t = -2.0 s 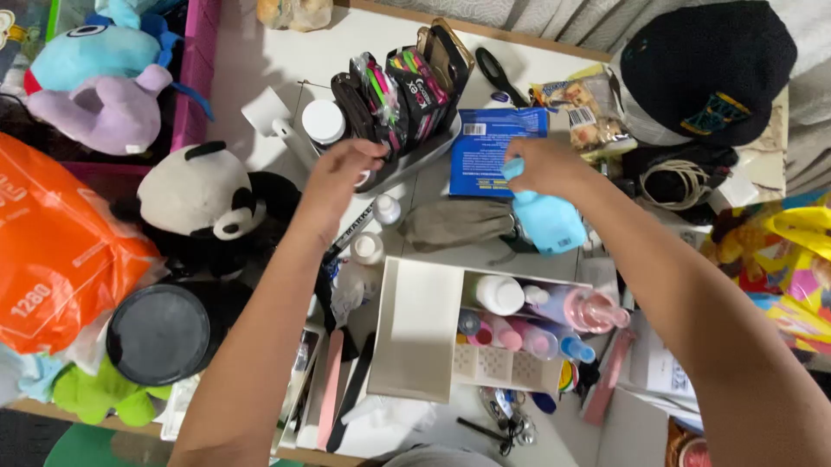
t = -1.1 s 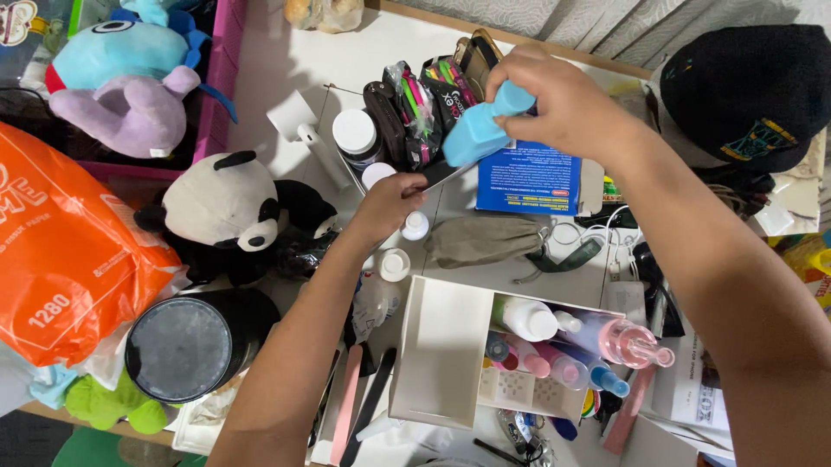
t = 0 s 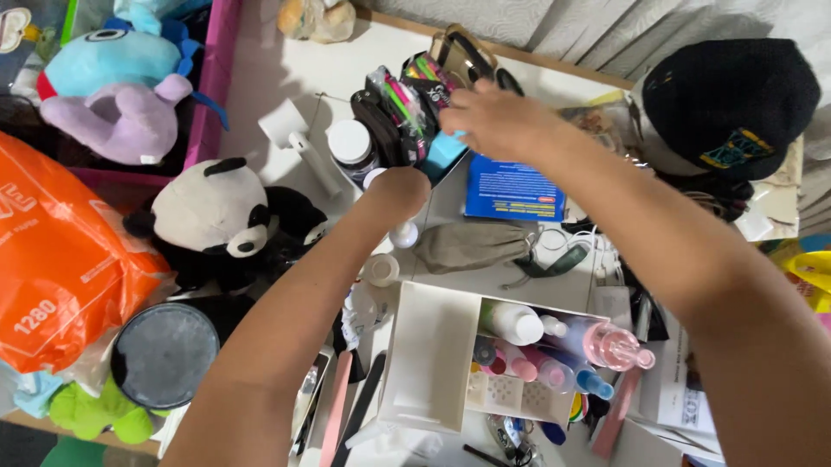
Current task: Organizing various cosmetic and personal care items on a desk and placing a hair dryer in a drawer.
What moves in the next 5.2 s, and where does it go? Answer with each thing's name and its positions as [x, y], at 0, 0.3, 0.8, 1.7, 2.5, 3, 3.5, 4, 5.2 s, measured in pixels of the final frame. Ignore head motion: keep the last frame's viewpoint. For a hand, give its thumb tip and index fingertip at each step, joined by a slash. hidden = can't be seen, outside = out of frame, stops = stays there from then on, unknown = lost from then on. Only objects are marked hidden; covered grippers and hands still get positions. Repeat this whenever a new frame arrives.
light blue pump bottle: [445, 149] [440, 163] [429, 168] [437, 164] [440, 118] [438, 156] [427, 159] [422, 173] [422, 173]
gray-beige cloth pouch: [470, 245] [470, 245] [470, 245] [470, 245] [470, 245] [470, 245] [470, 245] [470, 245] [439, 246]
left hand: [406, 206]/[407, 207] [384, 210]/[387, 211] [384, 212]/[389, 208] [382, 212]/[381, 211] [419, 165]/[400, 115] [384, 211]/[386, 205] [381, 211]/[382, 209] [381, 209]/[382, 204] [385, 213]/[384, 196]
right hand: [467, 145]/[451, 133] [470, 154]/[453, 115] [439, 200]/[457, 163] [450, 187]/[453, 162] [455, 137]/[442, 77] [456, 180]/[437, 141] [445, 175]/[437, 140] [414, 206]/[407, 193] [479, 259]/[460, 223]

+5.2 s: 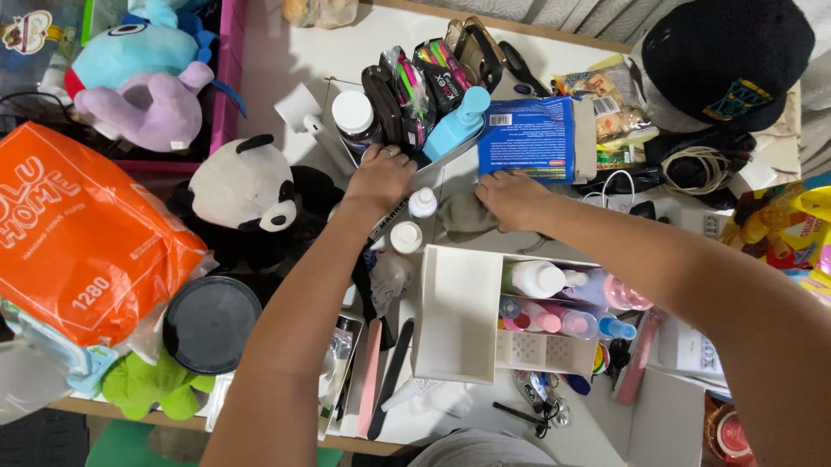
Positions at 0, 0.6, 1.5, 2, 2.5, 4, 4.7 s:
gray-beige cloth pouch: [470, 214] [508, 143] [454, 266] [550, 238] [436, 88] [420, 136] [437, 136]
left hand: [411, 188]/[409, 172] [474, 180]/[440, 144] [478, 270]/[456, 244] [532, 280]/[505, 226] [441, 148]/[434, 108] [363, 140]/[356, 129] [440, 179]/[420, 104]
right hand: [505, 228]/[484, 194] [524, 151]/[517, 142] [498, 257]/[472, 242] [538, 258]/[591, 144] [415, 102]/[448, 37] [527, 140]/[534, 120] [532, 169]/[533, 158]

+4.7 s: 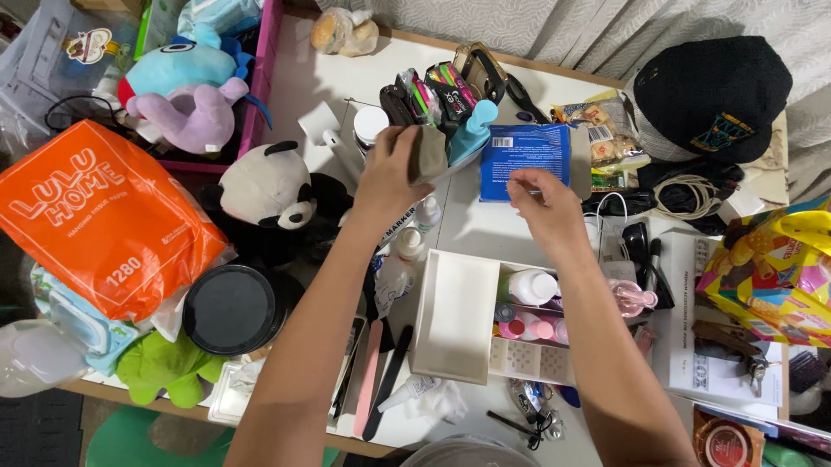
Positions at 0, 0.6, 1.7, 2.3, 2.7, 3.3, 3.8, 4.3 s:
gray-beige cloth pouch: [427, 153] [446, 115] [543, 232] [507, 208] stops
white bottle with red label: [408, 243] [408, 243] [408, 243] [398, 235] [389, 162] [423, 149] [422, 131] [434, 160]
white spray bottle with teal label: [427, 211] [427, 211] [427, 211] [427, 211] [435, 216] [462, 144] [455, 144] [471, 166]
left hand: [430, 193]/[415, 126] [449, 124]/[389, 36] [416, 224]/[397, 210] [413, 253]/[401, 220] [409, 176]/[375, 137] [438, 165]/[422, 129] [428, 158]/[423, 111] [406, 177]/[390, 156]
right hand: [511, 188]/[513, 179] [492, 210]/[478, 199] [557, 252]/[542, 216] [533, 215]/[533, 207] [435, 218]/[430, 202] [467, 132]/[478, 120] [460, 127]/[473, 118] [465, 148]/[467, 126]

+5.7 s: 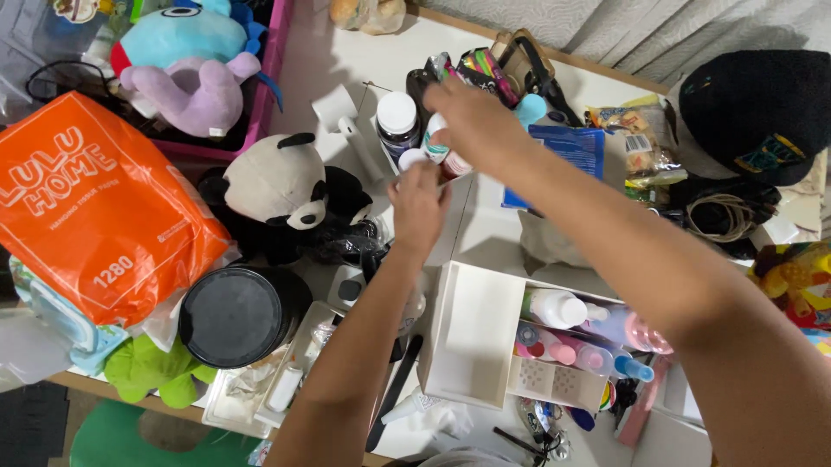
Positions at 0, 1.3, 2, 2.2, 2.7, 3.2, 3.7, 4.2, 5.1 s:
white spray bottle with teal label: [436, 140] [451, 122] [618, 106] [628, 146] [601, 176] [575, 192] [540, 186] [530, 191] [527, 194]
small pinkish jar with white lid: [413, 161] [417, 155] [425, 163] [428, 166] [434, 171] [435, 168] [436, 165] [437, 162] [444, 159]
left hand: [445, 189]/[440, 176] [439, 192]/[428, 157] [459, 185]/[446, 161] [463, 181]/[446, 147] [426, 166]/[417, 156] [434, 162]/[427, 163] [446, 169]/[441, 165] [441, 164]/[426, 159] [448, 171]/[445, 142]
right hand: [437, 141]/[433, 108] [440, 138]/[451, 101] [620, 99]/[654, 82] [635, 139]/[664, 129] [604, 171]/[629, 160] [574, 189]/[601, 173] [539, 181]/[561, 165] [531, 188]/[549, 173] [525, 191]/[544, 175]

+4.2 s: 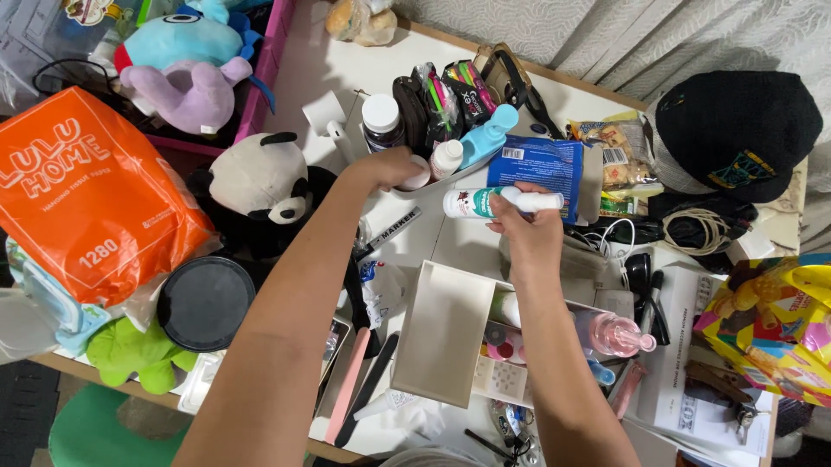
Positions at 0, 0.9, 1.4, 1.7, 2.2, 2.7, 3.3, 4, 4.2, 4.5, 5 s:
white spray bottle with teal label: [496, 202] [494, 205] [493, 157] [431, 115] [417, 142] [420, 144] [417, 146] [412, 141] [414, 146] [421, 150] [454, 167]
gray caddy of toiletries: [439, 119] [439, 119] [439, 119] [439, 119] [439, 119] [439, 119] [439, 119] [439, 119] [439, 119] [436, 131] [451, 143]
small pinkish jar with white lid: [415, 173] [418, 169] hidden hidden hidden hidden hidden hidden [444, 197] stops
left hand: [421, 175]/[408, 170] [424, 181]/[423, 154] [427, 195]/[413, 164] [420, 194]/[414, 167] [419, 194]/[413, 175] [421, 194]/[417, 181] [420, 188]/[418, 183] [382, 153]/[380, 152] [347, 106]/[336, 101] [384, 107]/[374, 112] [417, 156]/[388, 139]
right hand: [496, 199]/[515, 186] [490, 202]/[510, 188] [492, 158]/[513, 139] [428, 112]/[445, 93] [410, 148]/[413, 126] [418, 152]/[418, 127] [425, 140]/[422, 123] [413, 140]/[419, 118] [405, 139]/[412, 107] [425, 143]/[433, 128] [500, 187]/[510, 157]

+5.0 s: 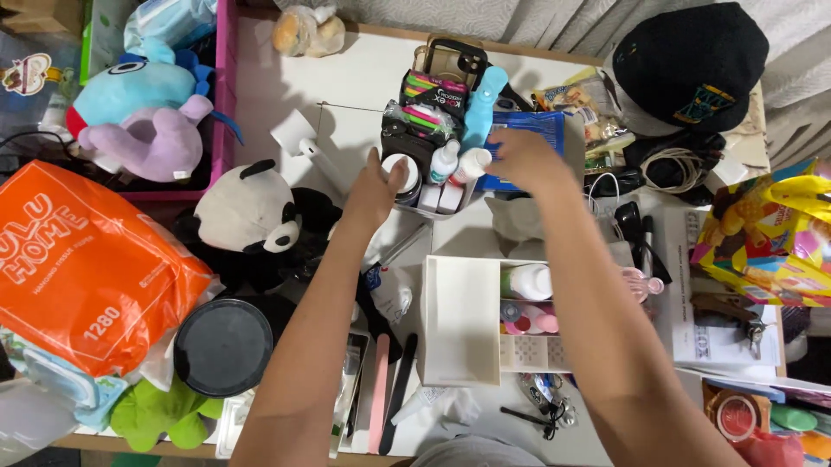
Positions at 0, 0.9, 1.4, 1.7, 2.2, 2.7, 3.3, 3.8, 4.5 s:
white bottle with red label: [469, 167] [461, 163] [468, 151] [469, 148] [466, 149] [463, 152] [463, 163] stops
gray caddy of toiletries: [435, 140] [436, 136] [441, 120] [441, 120] [441, 120] [441, 120] [430, 129] [427, 129] [437, 127]
left hand: [404, 161]/[371, 150] [406, 164]/[391, 161] [450, 163]/[446, 133] [454, 159]/[449, 140] [452, 175]/[449, 152] [451, 171]/[446, 150] [417, 187]/[397, 140] [418, 192]/[397, 144] [384, 126]/[388, 119]
right hand: [492, 173]/[495, 141] [464, 159]/[462, 138] [469, 154]/[474, 136] [467, 153]/[470, 138] [465, 160]/[468, 132] [471, 166]/[475, 139] [461, 142]/[470, 78] [452, 150]/[467, 85] [485, 112]/[471, 122]

